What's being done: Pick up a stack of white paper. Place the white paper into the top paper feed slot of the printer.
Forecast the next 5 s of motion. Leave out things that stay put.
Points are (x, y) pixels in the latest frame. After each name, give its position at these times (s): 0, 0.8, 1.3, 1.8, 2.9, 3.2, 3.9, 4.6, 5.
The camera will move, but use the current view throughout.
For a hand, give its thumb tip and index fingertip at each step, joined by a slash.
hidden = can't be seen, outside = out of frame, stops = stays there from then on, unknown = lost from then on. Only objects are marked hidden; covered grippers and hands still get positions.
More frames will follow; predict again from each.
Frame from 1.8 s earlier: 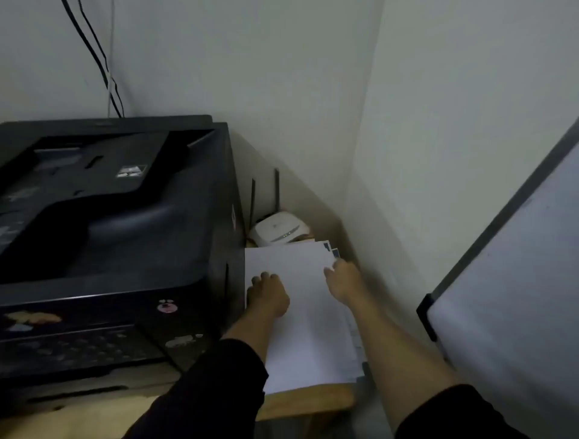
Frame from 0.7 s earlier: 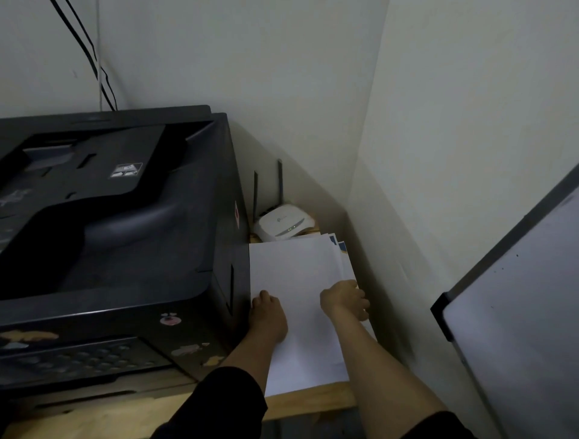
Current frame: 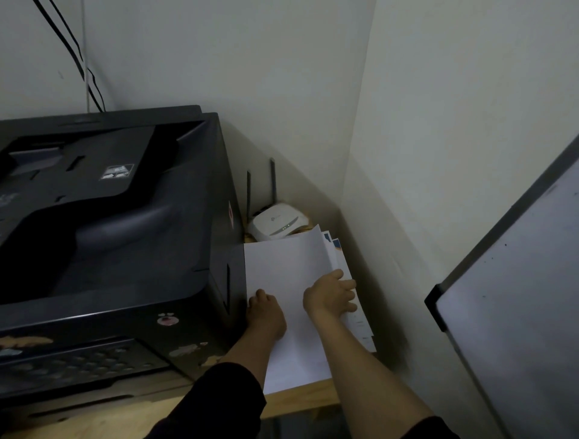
thin stack of white paper: (294, 303) (311, 277) (319, 140) (158, 97) outside outside outside outside outside
left hand: (278, 316)/(264, 293) (283, 282)/(266, 288) (259, 129)/(255, 132) (58, 71)/(72, 76) outside outside outside outside outside
right hand: (311, 288)/(336, 280) (353, 271)/(349, 268) (360, 125)/(371, 122) (199, 48)/(205, 48) outside outside outside outside outside

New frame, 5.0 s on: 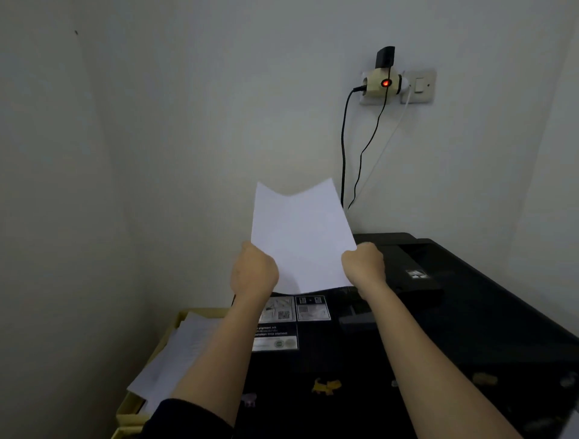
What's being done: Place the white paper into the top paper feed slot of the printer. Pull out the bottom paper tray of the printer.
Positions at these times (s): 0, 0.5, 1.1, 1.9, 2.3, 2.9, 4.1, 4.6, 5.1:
thin stack of white paper: (300, 241) (301, 282) (299, 287) stops
left hand: (254, 259)/(251, 252) (261, 302)/(243, 288) (408, 419)/(375, 366) outside outside outside outside outside outside
right hand: (352, 258)/(349, 262) (348, 286)/(349, 284) (442, 359)/(465, 337) outside outside outside outside outside outside

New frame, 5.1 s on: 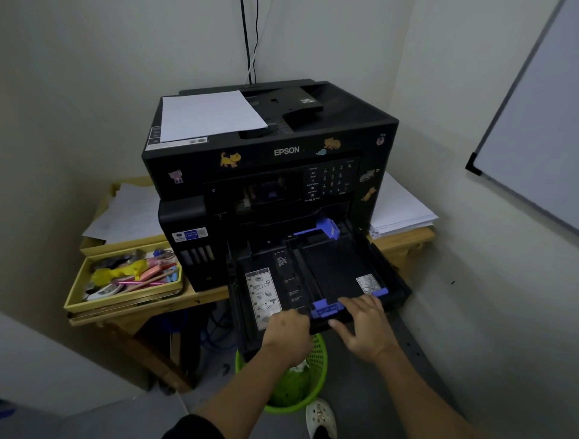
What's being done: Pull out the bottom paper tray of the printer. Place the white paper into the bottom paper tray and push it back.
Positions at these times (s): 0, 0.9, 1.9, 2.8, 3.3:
thin stack of white paper: (210, 115) (210, 115) (207, 66) (206, 29) (267, 77)
black printer paper tray: (314, 277) (299, 277) stops
left hand: (308, 329)/(299, 326) (236, 119)/(229, 106) (188, 71)/(167, 88) (170, 78)/(153, 44) (207, 102)/(199, 74)
right hand: (329, 319)/(338, 297) (269, 118)/(268, 120) (254, 78)/(252, 76) (254, 81)/(249, 72) (320, 126)/(319, 121)

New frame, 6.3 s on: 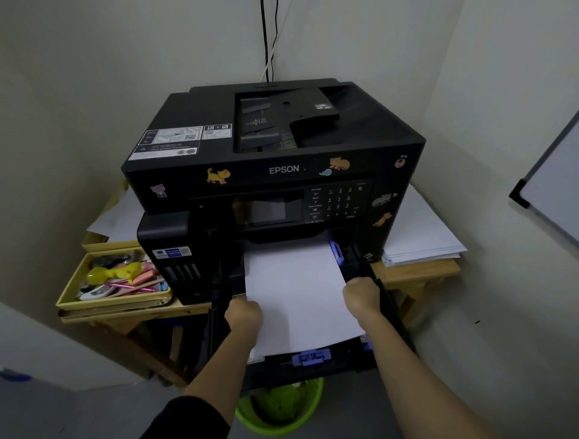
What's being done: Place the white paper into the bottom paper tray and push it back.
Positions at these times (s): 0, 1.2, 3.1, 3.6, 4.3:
thin stack of white paper: (299, 295) (296, 294) (289, 256) stops
black printer paper tray: (306, 312) (306, 312) hidden (291, 261) (291, 258)
left hand: (246, 308)/(248, 306) (299, 384)/(296, 324) unknown
right hand: (356, 294)/(350, 298) (325, 388)/(322, 324) unknown

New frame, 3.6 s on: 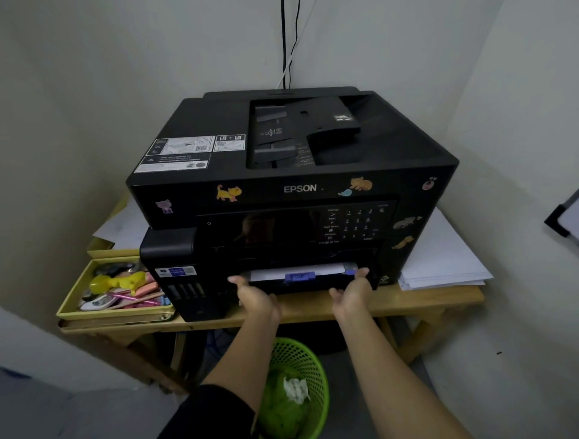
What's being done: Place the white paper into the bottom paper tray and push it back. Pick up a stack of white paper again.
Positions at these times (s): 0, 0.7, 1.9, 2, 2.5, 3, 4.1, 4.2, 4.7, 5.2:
thin stack of white paper: (441, 253) (441, 253) (441, 253) (441, 253) (441, 253) (441, 253) (426, 227) (433, 217) (482, 162) (454, 73)
left hand: (236, 275)/(247, 285) (246, 250)/(248, 285) (278, 285)/(261, 288) (298, 299)/(272, 298) (436, 278)/(426, 271) (424, 263)/(394, 242) (426, 251)/(395, 243) (423, 235)/(389, 235) (438, 175)/(425, 181) (392, 83)/(384, 87)
right hand: (359, 269)/(350, 272) (351, 247)/(340, 259) (334, 277)/(345, 281) (343, 291)/(357, 290) (440, 262)/(442, 257) (460, 244)/(461, 249) (459, 224)/(462, 225) (469, 215)/(466, 215) (523, 167)/(529, 167) (492, 56)/(499, 58)

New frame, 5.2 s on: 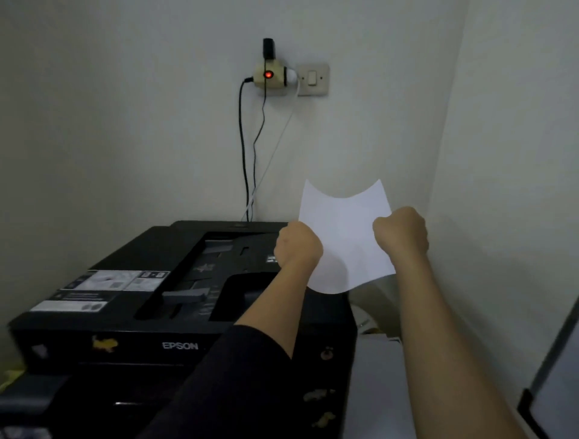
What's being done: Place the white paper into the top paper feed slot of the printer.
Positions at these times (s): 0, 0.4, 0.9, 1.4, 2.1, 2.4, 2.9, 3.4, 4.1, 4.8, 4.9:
thin stack of white paper: (345, 241) (203, 250) (163, 188) (156, 193) (160, 193) (165, 194) (170, 180) (160, 260) (160, 266) stops
left hand: (302, 239)/(301, 241) (174, 245)/(168, 247) (125, 202)/(123, 195) (115, 209)/(115, 208) (111, 205)/(105, 211) (113, 220)/(108, 227) (108, 223)/(108, 215) (101, 267)/(108, 275) (134, 294)/(112, 260) outside outside
right hand: (388, 226)/(388, 231) (240, 237)/(235, 241) (196, 213)/(191, 206) (178, 204)/(192, 202) (185, 215)/(197, 209) (188, 226)/(200, 216) (191, 227)/(198, 221) (190, 263)/(185, 266) (201, 277)/(225, 260) outside outside

